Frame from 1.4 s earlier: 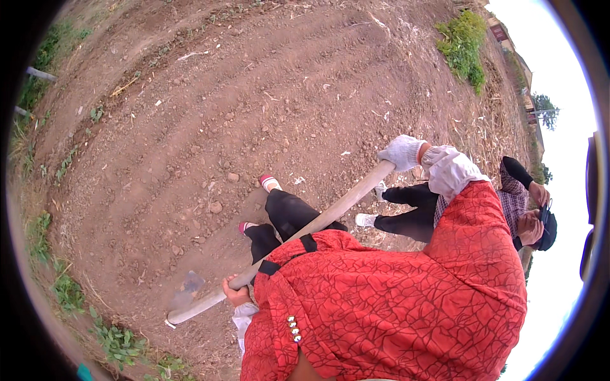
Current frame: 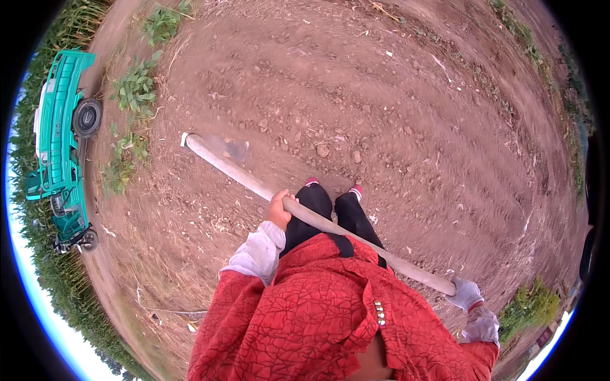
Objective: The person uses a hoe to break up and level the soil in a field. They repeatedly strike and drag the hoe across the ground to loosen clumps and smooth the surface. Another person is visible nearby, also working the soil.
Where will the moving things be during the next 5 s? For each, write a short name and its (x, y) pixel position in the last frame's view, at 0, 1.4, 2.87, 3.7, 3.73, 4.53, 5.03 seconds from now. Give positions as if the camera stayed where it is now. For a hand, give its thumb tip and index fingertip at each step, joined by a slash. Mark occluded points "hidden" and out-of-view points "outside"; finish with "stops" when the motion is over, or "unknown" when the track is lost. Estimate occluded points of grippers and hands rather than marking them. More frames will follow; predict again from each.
long wooden-handled hoe: (300, 211) (300, 145) (354, 179) (334, 153) (332, 154) (337, 158) (333, 151)
left hand: (287, 190)/(285, 193) (298, 132)/(296, 138) (364, 177)/(362, 181) (330, 143)/(329, 148) (336, 147)/(334, 151) (347, 151)/(345, 155) (339, 145)/(337, 150)
right hand: (448, 295)/(455, 286) (405, 231)/(410, 222) (461, 258)/(465, 251) (433, 229)/(438, 223) (435, 236)/(440, 229) (440, 242)/(443, 235) (436, 235)/(441, 228)

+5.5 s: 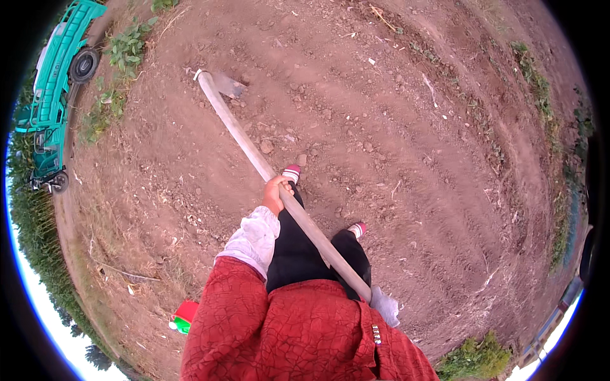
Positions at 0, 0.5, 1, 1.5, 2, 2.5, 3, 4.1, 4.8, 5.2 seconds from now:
long wooden-handled hoe: (278, 185) (314, 214) (304, 214) (286, 178) (291, 191) (331, 220) (331, 232) (376, 268) (374, 255) (403, 275)
left hand: (285, 176)/(282, 180) (326, 210)/(323, 213) (322, 219)/(320, 222) (294, 170)/(291, 174) (307, 189)/(303, 194) (340, 214)/(337, 218) (344, 230)/(340, 233) (384, 262)/(381, 266) (367, 233)/(363, 238) (395, 255)/(392, 258)
right hand: (368, 299)/(376, 294) (392, 326)/(401, 321) (393, 321)/(400, 315) (379, 291)/(386, 284) (390, 305)/(396, 297) (401, 321)/(410, 315) (404, 327)/(409, 320) (433, 343)/(437, 340) (430, 327)/(435, 322) (441, 336)/(446, 331)

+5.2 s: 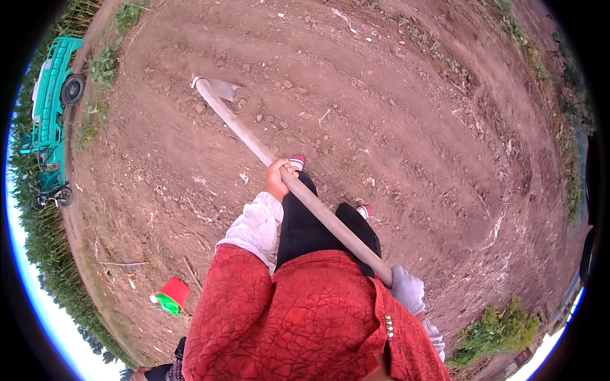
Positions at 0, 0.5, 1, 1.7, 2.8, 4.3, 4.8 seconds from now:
long wooden-handled hoe: (287, 175) (323, 198) (315, 201) (329, 196) (393, 242) (401, 244) (426, 261)
left hand: (287, 160)/(284, 165) (329, 188)/(326, 193) (333, 203)/(331, 207) (328, 180)/(325, 184) (406, 243)/(404, 246) (395, 227)/(392, 231) (420, 246)/(417, 249)
right hand: (389, 284)/(396, 276) (415, 306)/(421, 299) (420, 312)/(428, 304) (421, 291)/(429, 285) (461, 319)/(466, 313) (452, 310)/(458, 304) (465, 318)/(468, 312)

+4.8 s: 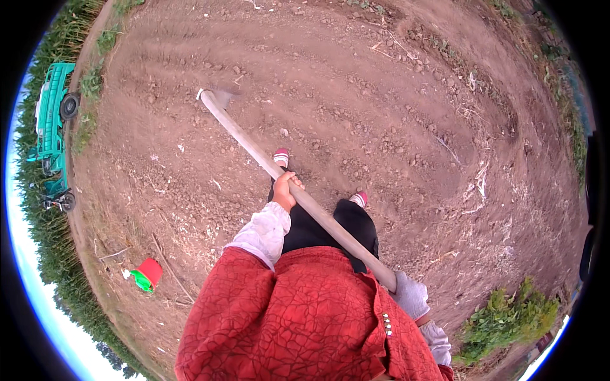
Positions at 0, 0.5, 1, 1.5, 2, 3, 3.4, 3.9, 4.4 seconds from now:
long wooden-handled hoe: (289, 185) (317, 204) (269, 171) (286, 170) (301, 178) (378, 231) (348, 209) (356, 207) (376, 223)
left hand: (295, 173)/(291, 177) (338, 205)/(335, 210) (277, 161)/(275, 166) (300, 164)/(298, 169) (305, 167)/(303, 172) (398, 234)/(395, 236) (357, 200)/(355, 205) (365, 199)/(362, 204) (372, 205)/(369, 209)
right hand: (395, 291)/(400, 282) (430, 306)/(436, 298) (391, 266)/(397, 258) (396, 281)/(405, 272) (411, 275)/(419, 266) (460, 313)/(469, 305) (451, 284)/(456, 276) (450, 294)/(455, 287) (460, 299)/(464, 294)

